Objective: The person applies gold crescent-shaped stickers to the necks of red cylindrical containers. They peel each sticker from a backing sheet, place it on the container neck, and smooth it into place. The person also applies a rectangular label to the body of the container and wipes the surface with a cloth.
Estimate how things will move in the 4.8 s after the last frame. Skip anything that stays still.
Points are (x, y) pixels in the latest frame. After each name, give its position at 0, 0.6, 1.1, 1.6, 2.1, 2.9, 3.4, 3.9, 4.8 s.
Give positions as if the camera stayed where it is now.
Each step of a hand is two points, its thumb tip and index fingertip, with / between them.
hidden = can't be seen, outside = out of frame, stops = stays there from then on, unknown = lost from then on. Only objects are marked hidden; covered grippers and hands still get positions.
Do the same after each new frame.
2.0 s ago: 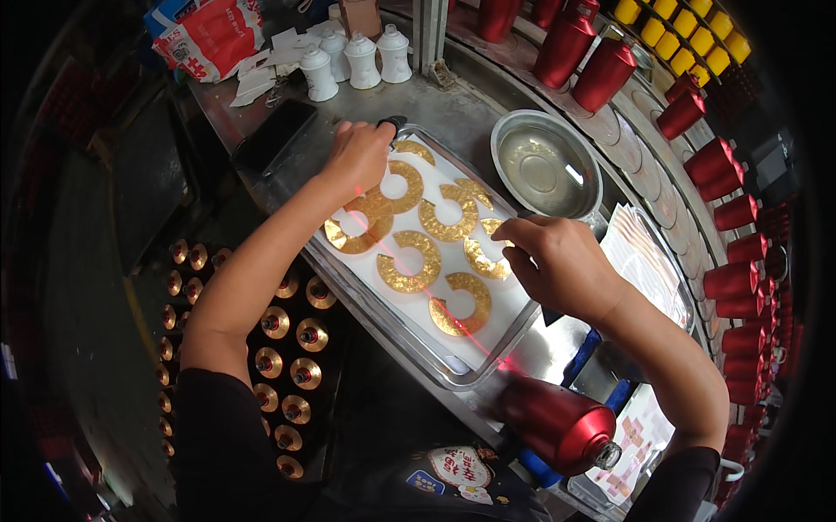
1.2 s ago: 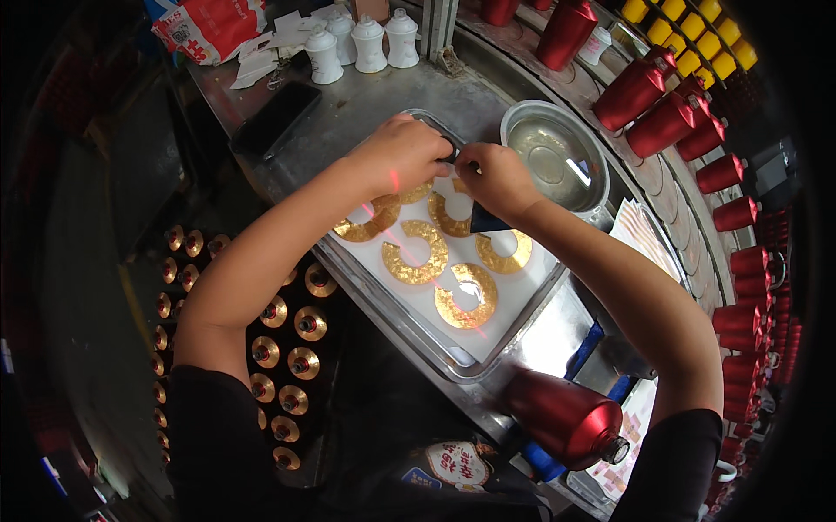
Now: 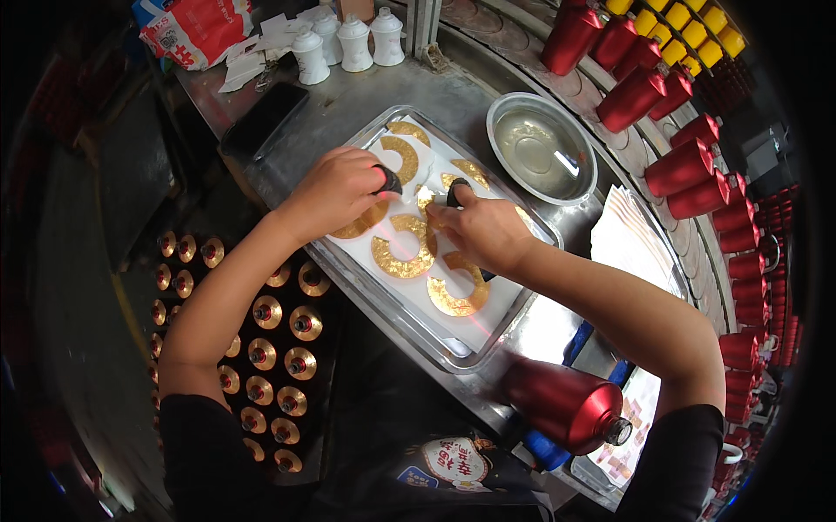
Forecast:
white backing sheet with gold crescents: (392, 211) (361, 215) (347, 210) (316, 189) (312, 151) (703, 487) outside outside (654, 512)
gold crescent sticker: hidden hidden hidden hidden (335, 180) (525, 194) (528, 419) (515, 489) (515, 489)
dark blue squeegee card: (487, 273) (480, 283) (476, 297) (476, 296) (478, 293) outside outside outside hidden
left hand: (394, 200)/(366, 191) (359, 198)/(323, 192) (313, 176)/(309, 172) (273, 144)/(274, 146) (300, 64)/(291, 78) unknown
right hand: (450, 237)/(430, 215) (439, 243)/(426, 226) (434, 263)/(418, 248) (431, 264)/(415, 247) (436, 263)/(422, 244) unknown

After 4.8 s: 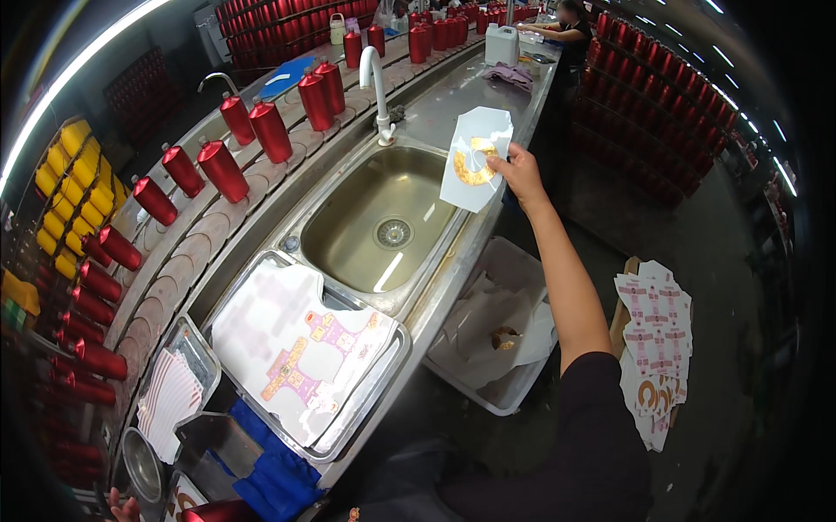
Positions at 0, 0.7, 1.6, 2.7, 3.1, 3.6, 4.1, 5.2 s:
white backing sheet with gold crescents: (475, 159) (464, 189) stops
gold crescent sticker: (503, 338) (503, 338) (501, 341) (484, 137) (480, 177) stops
gold crescent sticker: hidden hidden hidden (497, 332) (497, 332) (497, 332) (497, 332) (508, 345)
dark blue squeegee card: hidden (530, 359) (503, 358) (516, 172) (519, 202) (504, 388) (493, 379) (508, 378)
left hand: (113, 504)/(98, 485) outside (238, 508)/(242, 511) (254, 478)/(259, 479) (251, 476)/(255, 477) (226, 486)/(229, 488) (226, 514)/(228, 518) outside
right hand: (489, 161)/(485, 151) (529, 337)/(531, 338) (505, 339)/(509, 343) (500, 146)/(494, 142) (512, 176)/(521, 177) (511, 367)/(514, 367) (495, 357)/(502, 373) (514, 352)/(511, 353)

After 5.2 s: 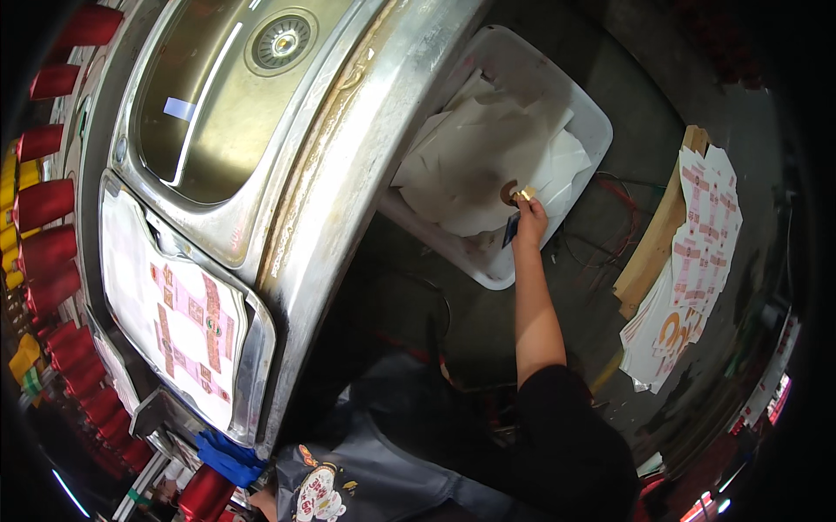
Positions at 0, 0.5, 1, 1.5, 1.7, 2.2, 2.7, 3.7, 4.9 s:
gold crescent sticker: (516, 193) (527, 215) hidden outside outside outside hidden hidden hidden
dark blue squeegee card: (511, 231) (568, 285) outside outside outside hidden hidden (260, 379) (239, 384)
left hand: (223, 477)/(229, 468) (210, 446)/(218, 432) (229, 432)/(239, 414) (237, 432)/(248, 413) (239, 434)/(250, 414) (251, 468)/(253, 445) (265, 493)/(271, 494) (247, 468)/(245, 477) (249, 467)/(245, 476)
right hand: (523, 195)/(520, 194) (562, 208)/(540, 169) unknown

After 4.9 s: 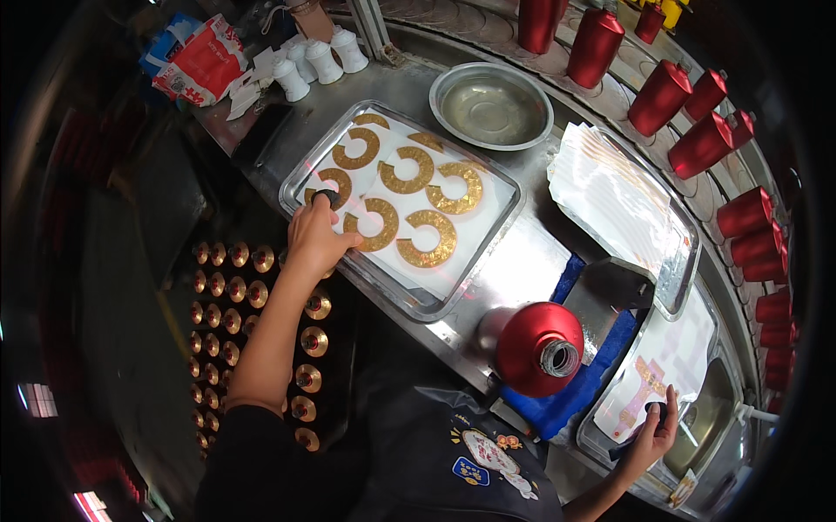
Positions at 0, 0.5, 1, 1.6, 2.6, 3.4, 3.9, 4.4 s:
gold crescent sticker: (372, 223) (372, 223) (352, 206) hidden (415, 282) outside (464, 497) outside
dark blue squeegee card: (620, 452) (616, 451) hidden hidden hidden outside (522, 507) (524, 460)
translucent plastic waste bin: (567, 485) (567, 485) (567, 485) (567, 485) (567, 485) (567, 485) (567, 485) (560, 465)
left hand: (356, 239)/(330, 215) (350, 236)/(328, 216) (326, 208)/(311, 195) (338, 180)/(306, 177) (364, 200)/(368, 179) (453, 452)/(451, 380) (413, 409)/(435, 365) outside/(531, 489)
right hand: (656, 409)/(671, 389) (648, 411)/(663, 392) (632, 399)/(651, 382) (632, 439)/(650, 429) (468, 464)/(466, 430) (483, 494)/(480, 458) (561, 492)/(562, 485) (540, 465)/(543, 462)

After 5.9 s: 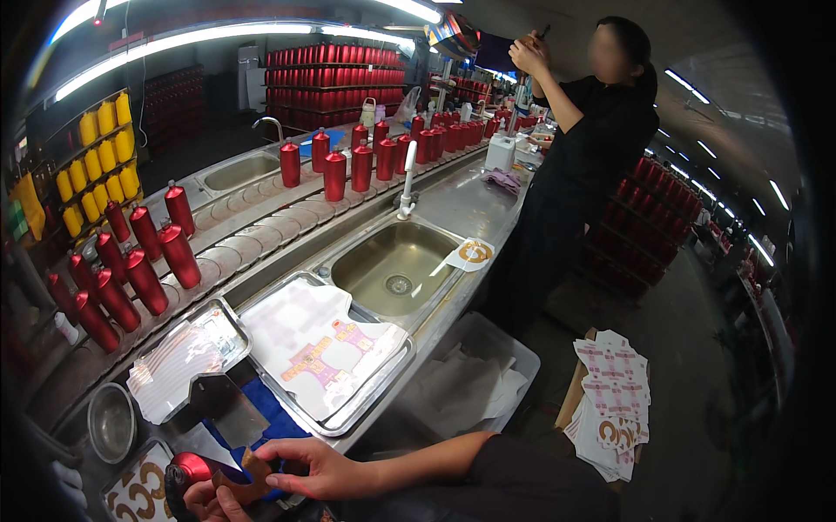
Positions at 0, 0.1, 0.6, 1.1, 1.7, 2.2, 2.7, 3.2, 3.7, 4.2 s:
red metal bottle: (199, 475) (199, 475) (199, 475) (199, 475) (199, 475) (199, 475) (199, 475) (206, 463) (160, 469) (176, 471)
gold crescent sticker: (248, 480) (246, 481) (243, 479) (241, 489) (242, 494) (254, 494) (245, 503) (260, 430) (284, 418) (283, 417)
left hand: (221, 488)/(206, 479) (219, 487)/(207, 482) (214, 487)/(212, 484) (215, 506)/(203, 499) (221, 505)/(205, 496) (245, 516)/(215, 510) outside/(208, 519) (241, 488)/(173, 439) (111, 457)/(128, 444) (149, 459)/(132, 455)
right hand: (272, 482)/(250, 458) (270, 484)/(245, 459) (262, 485)/(238, 455) (257, 489)/(232, 465) (258, 495)/(233, 469) (269, 491)/(239, 463) (264, 504)/(230, 475) (275, 454)/(250, 410) (291, 435)/(271, 394) (289, 435)/(268, 398)

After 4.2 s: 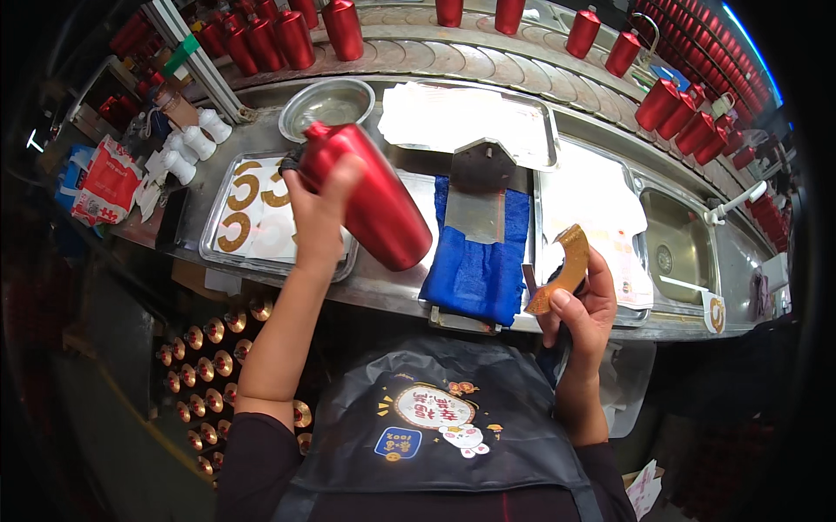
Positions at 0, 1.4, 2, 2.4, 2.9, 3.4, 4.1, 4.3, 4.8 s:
red metal bottle: (370, 198) (406, 205) stops
gold crescent sticker: (564, 271) (441, 238) (431, 226) (430, 229) (426, 234) (424, 234) (421, 235) stops
dark blue squeegee card: (554, 355) hidden (486, 261) (472, 273) hidden hidden (463, 273) (460, 277) (469, 272)
left hand: (355, 164)/(329, 146) (401, 251)/(373, 233) (383, 225)/(356, 188) (405, 230)/(383, 186) (399, 227)/(379, 188) (391, 226)/(375, 186) (392, 219)/(371, 185) (411, 231)/(377, 188) (429, 245)/(384, 190)
right hand: (556, 295)/(565, 239) (471, 240)/(458, 174) (458, 217)/(479, 151) (443, 216)/(468, 146) (439, 223)/(461, 152) (438, 218)/(455, 151) (436, 215)/(454, 150) (436, 224)/(454, 152) (445, 217)/(453, 155)

